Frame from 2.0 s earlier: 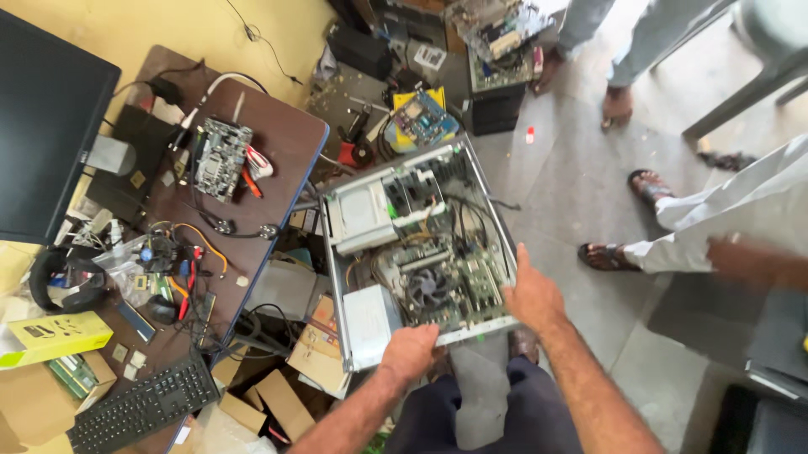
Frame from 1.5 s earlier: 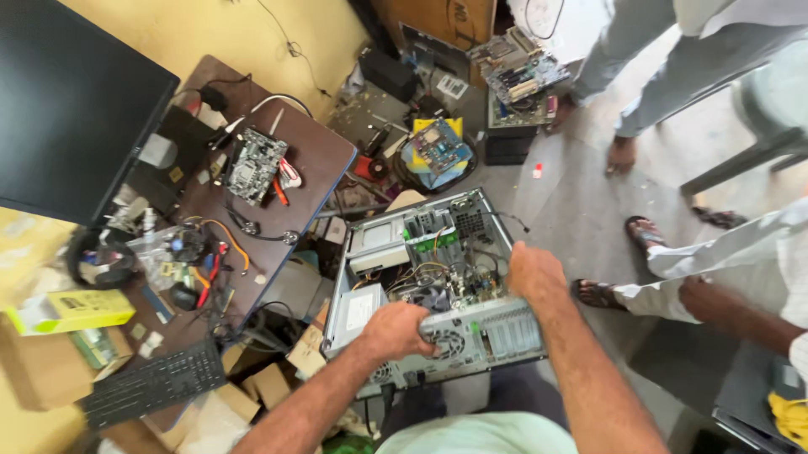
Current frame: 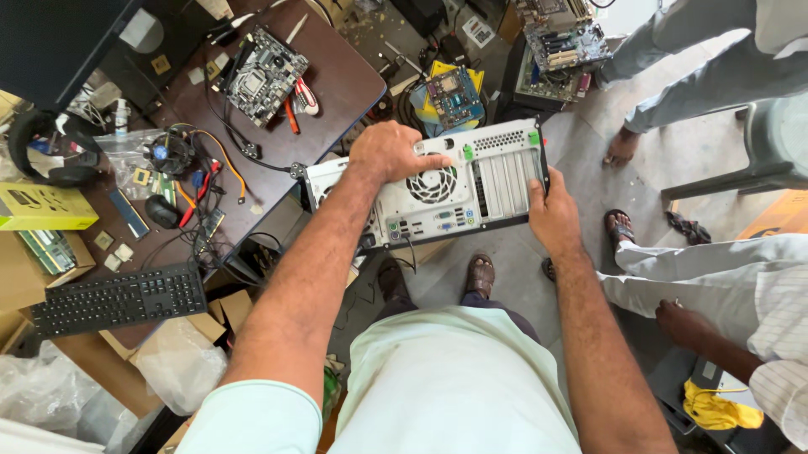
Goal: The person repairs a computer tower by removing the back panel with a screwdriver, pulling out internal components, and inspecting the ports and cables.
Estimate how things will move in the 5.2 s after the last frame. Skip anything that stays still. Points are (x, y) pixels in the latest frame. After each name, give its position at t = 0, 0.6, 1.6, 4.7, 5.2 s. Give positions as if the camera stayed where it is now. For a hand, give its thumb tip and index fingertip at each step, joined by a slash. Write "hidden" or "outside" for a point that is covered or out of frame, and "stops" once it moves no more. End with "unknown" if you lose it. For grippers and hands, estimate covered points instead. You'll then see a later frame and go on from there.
right hand: (535, 182)/(543, 167) (533, 204)/(553, 181) (461, 249)/(465, 217) outside outside

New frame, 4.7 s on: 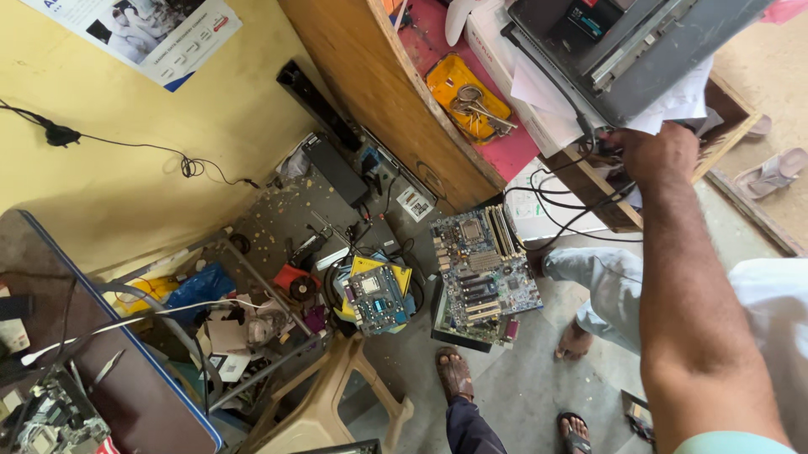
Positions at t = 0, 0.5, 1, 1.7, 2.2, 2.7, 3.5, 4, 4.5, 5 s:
red-handled pliers: hidden (645, 154) (597, 401) outside outside outside outside outside outside outside
right hand: (623, 139)/(629, 143) (663, 156)/(657, 155) (706, 427)/(706, 427) outside outside outside outside outside outside outside

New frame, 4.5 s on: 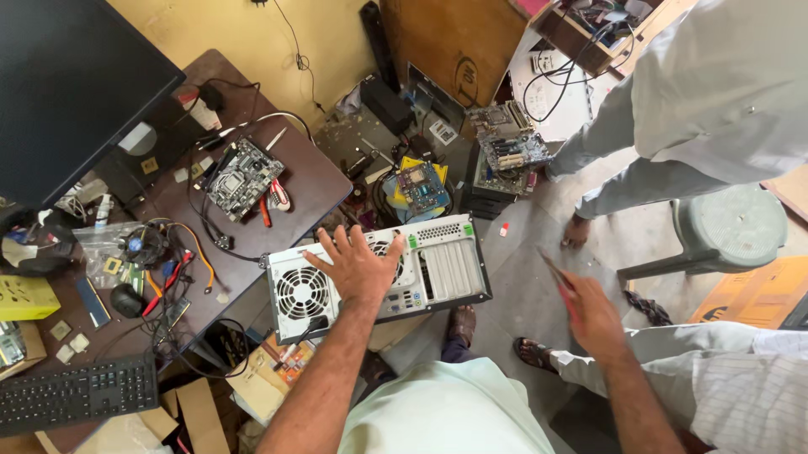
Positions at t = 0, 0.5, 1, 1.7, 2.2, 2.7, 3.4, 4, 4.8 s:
red-handled pliers: (564, 288) (569, 345) (559, 331) (507, 303) (489, 307) (519, 340) (458, 278) (434, 270) (435, 270)
left hand: (401, 240)/(352, 227) (401, 237)/(352, 222) (404, 237)/(355, 221) (513, 320)/(513, 313) (496, 327)/(497, 325) (486, 333)/(480, 330) (399, 230)/(372, 211) stops
right hand: (570, 301)/(564, 273) (583, 354)/(581, 322) (565, 336)/(567, 305) (516, 316)/(525, 280) (515, 322)/(511, 290) (515, 364)/(517, 333) (491, 295)/(463, 281) (459, 275)/(443, 261) (457, 278)/(460, 272)

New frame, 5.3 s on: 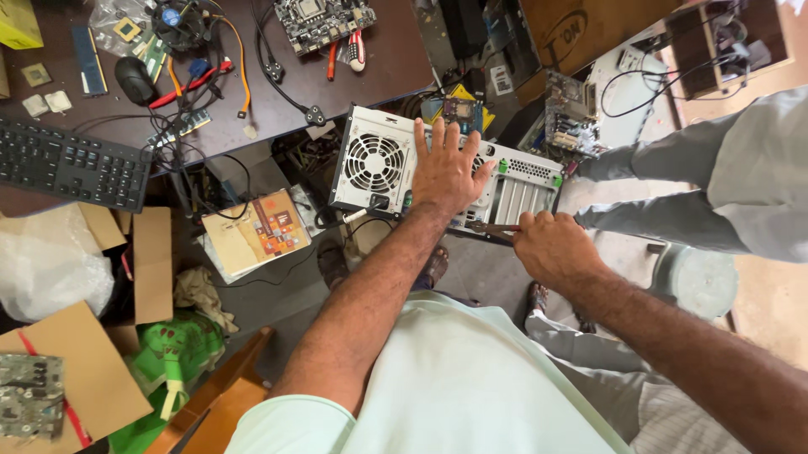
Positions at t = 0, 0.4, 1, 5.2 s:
red-handled pliers: (505, 230) (560, 223) (522, 244) (490, 390)
right hand: (530, 247)/(540, 244) (593, 248)/(579, 237) (547, 272)/(532, 255) (479, 392)/(477, 387)

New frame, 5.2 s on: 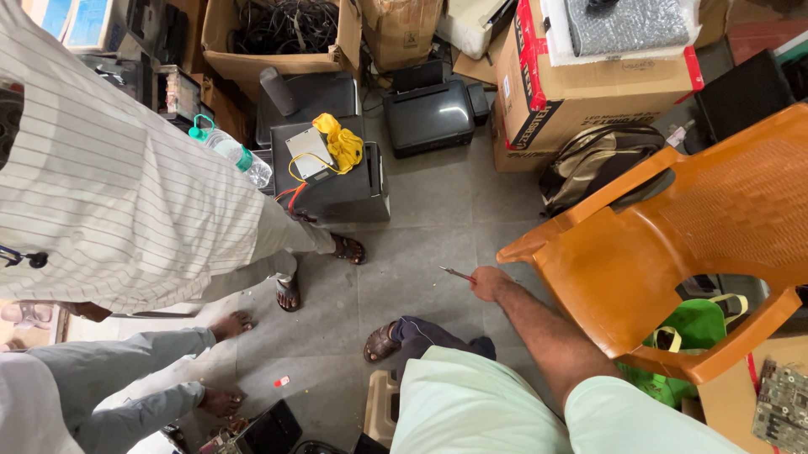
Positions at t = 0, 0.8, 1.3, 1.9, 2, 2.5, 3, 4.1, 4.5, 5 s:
red-handled pliers: (465, 277) (461, 272) (438, 287) outside outside outside outside outside outside outside
right hand: (473, 289)/(472, 288) (472, 280)/(472, 281) (458, 295)/(451, 296) outside outside outside outside outside outside outside

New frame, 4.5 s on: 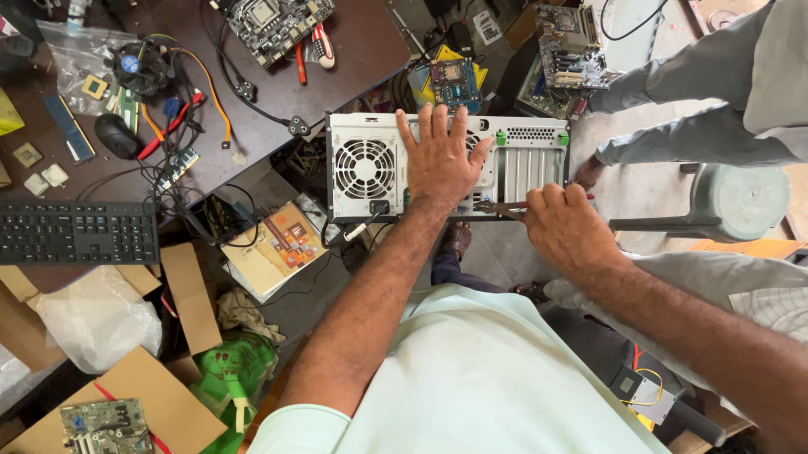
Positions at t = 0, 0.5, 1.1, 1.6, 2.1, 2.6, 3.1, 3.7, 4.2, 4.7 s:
red-handled pliers: (513, 209) (514, 206) (552, 204) (525, 209) (519, 208) (520, 208) (532, 214) (542, 219) stops
right hand: (537, 223)/(545, 214) (544, 220)/(550, 217) (593, 226)/(588, 212) (545, 223)/(541, 191) (548, 218)/(533, 190) (542, 221)/(535, 187) (558, 227)/(550, 209) (578, 246)/(553, 222) (573, 243)/(563, 222) (571, 242)/(561, 224)

